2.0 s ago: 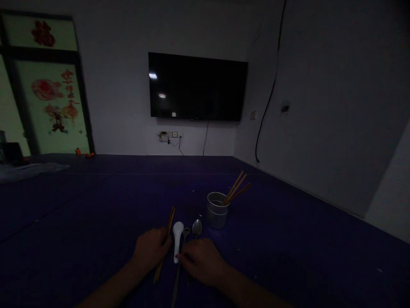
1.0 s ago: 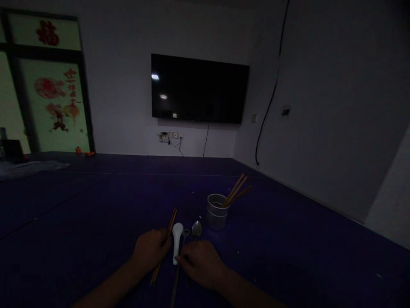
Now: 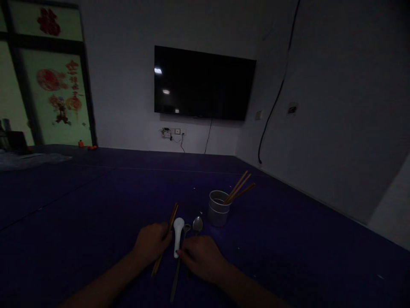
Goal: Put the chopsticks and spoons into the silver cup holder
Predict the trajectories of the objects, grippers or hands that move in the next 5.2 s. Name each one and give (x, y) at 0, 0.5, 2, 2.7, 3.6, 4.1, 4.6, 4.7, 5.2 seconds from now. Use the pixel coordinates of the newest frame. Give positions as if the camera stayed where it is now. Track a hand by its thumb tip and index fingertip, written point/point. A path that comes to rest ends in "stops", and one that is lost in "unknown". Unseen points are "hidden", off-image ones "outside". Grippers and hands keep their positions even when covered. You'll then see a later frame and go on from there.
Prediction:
pair of wooden chopsticks: (165, 240) (167, 239) (164, 238) (164, 232) (246, 197) (231, 189) stops
left hand: (171, 232)/(166, 239) (173, 233)/(168, 239) (168, 230)/(162, 241) (168, 224)/(164, 237) (174, 222)/(167, 240) (176, 226)/(170, 242) (176, 228)/(171, 243) stops
right hand: (179, 253)/(183, 258) (181, 253)/(186, 258) (180, 250)/(186, 257) (184, 241)/(183, 241) (230, 199)/(223, 197) (223, 199)/(223, 205) (222, 199)/(225, 200) (223, 198)/(230, 193) (225, 203)/(243, 188)

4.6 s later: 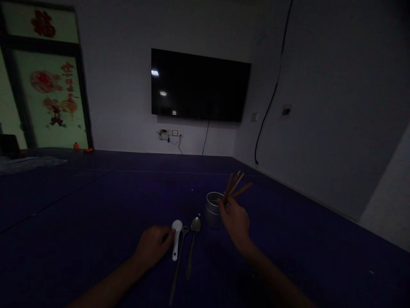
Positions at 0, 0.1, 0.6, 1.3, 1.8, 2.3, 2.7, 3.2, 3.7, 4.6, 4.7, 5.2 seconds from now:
white ceramic soup spoon: (176, 237) (176, 237) (176, 238) (173, 235) (172, 233) (171, 233) (171, 232) (171, 231) (170, 225) (191, 232) (193, 228) (220, 204)
long thin metal spoon: (178, 262) (178, 262) (178, 262) (178, 262) (178, 262) (177, 262) (178, 252) (182, 240) stops
metal tablespoon: (193, 243) (193, 243) (193, 243) (193, 243) (188, 235) stops
left hand: (174, 230)/(169, 246) (174, 230)/(170, 246) (174, 232)/(170, 246) (173, 240)/(168, 249) (174, 236)/(167, 247) (172, 236)/(166, 247) (172, 236)/(166, 247) (173, 236)/(166, 246) (169, 234)/(166, 245) (177, 247)/(178, 251) (176, 246)/(178, 248) (180, 240)/(176, 250)
right hand: (220, 200)/(223, 201) (221, 199)/(228, 194) (222, 204)/(240, 189) (177, 258)/(181, 257) (169, 292)/(175, 249) outside/(175, 251) (169, 296)/(175, 252) (181, 276)/(176, 243) (179, 256)/(177, 234) (189, 240)/(183, 238) (195, 233)/(189, 230) (218, 205)/(216, 200)

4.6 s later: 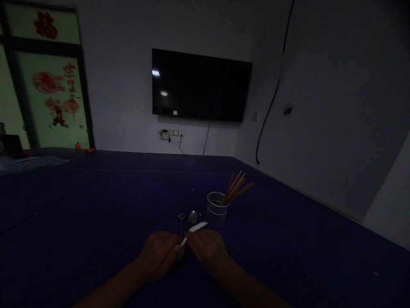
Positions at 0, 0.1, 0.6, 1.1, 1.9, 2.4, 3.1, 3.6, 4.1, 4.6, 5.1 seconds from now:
white ceramic soup spoon: (192, 232) (194, 228) (221, 204) (224, 202) (224, 206) stops
left hand: (178, 247)/(179, 251) (177, 246)/(179, 248) (181, 240)/(177, 249) (181, 241)/(177, 251) (182, 242)/(176, 252) (180, 241)/(175, 252) (176, 245)/(186, 241) (177, 241)/(182, 239) (179, 240)/(179, 242) (175, 241)/(177, 242) (175, 240)/(176, 244)
right hand: (190, 240)/(184, 237) (196, 232)/(190, 230) (219, 205)/(217, 200) (219, 203)/(220, 208) (221, 202)/(221, 200) (185, 246)/(182, 247) (188, 249)/(181, 247) (185, 250)/(183, 253) (185, 248)/(183, 251) (183, 250)/(181, 250) (185, 248)/(183, 246)

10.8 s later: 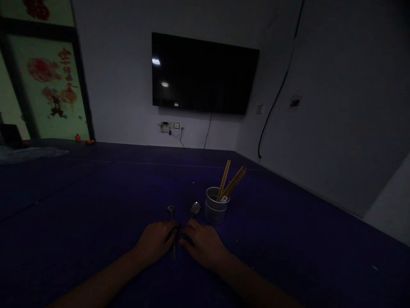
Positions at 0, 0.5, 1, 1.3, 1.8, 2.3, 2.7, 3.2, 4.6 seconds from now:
long thin metal spoon: (173, 231) (173, 231) (173, 231) (173, 231) (173, 231) (173, 231) (173, 230) (173, 231) (184, 232)
left hand: (175, 232)/(179, 231) (175, 232)/(180, 230) (175, 232)/(179, 230) (175, 232)/(179, 230) (175, 231)/(179, 231) (175, 232)/(179, 230) (175, 232)/(179, 232) (177, 229)/(173, 231) (181, 240)/(179, 247)
right hand: (182, 243)/(181, 237) (181, 242)/(181, 236) (182, 243)/(182, 237) (182, 243)/(182, 237) (181, 242)/(181, 237) (182, 243)/(182, 236) (183, 239)/(183, 237) (184, 237)/(187, 238) (187, 236)/(180, 230)

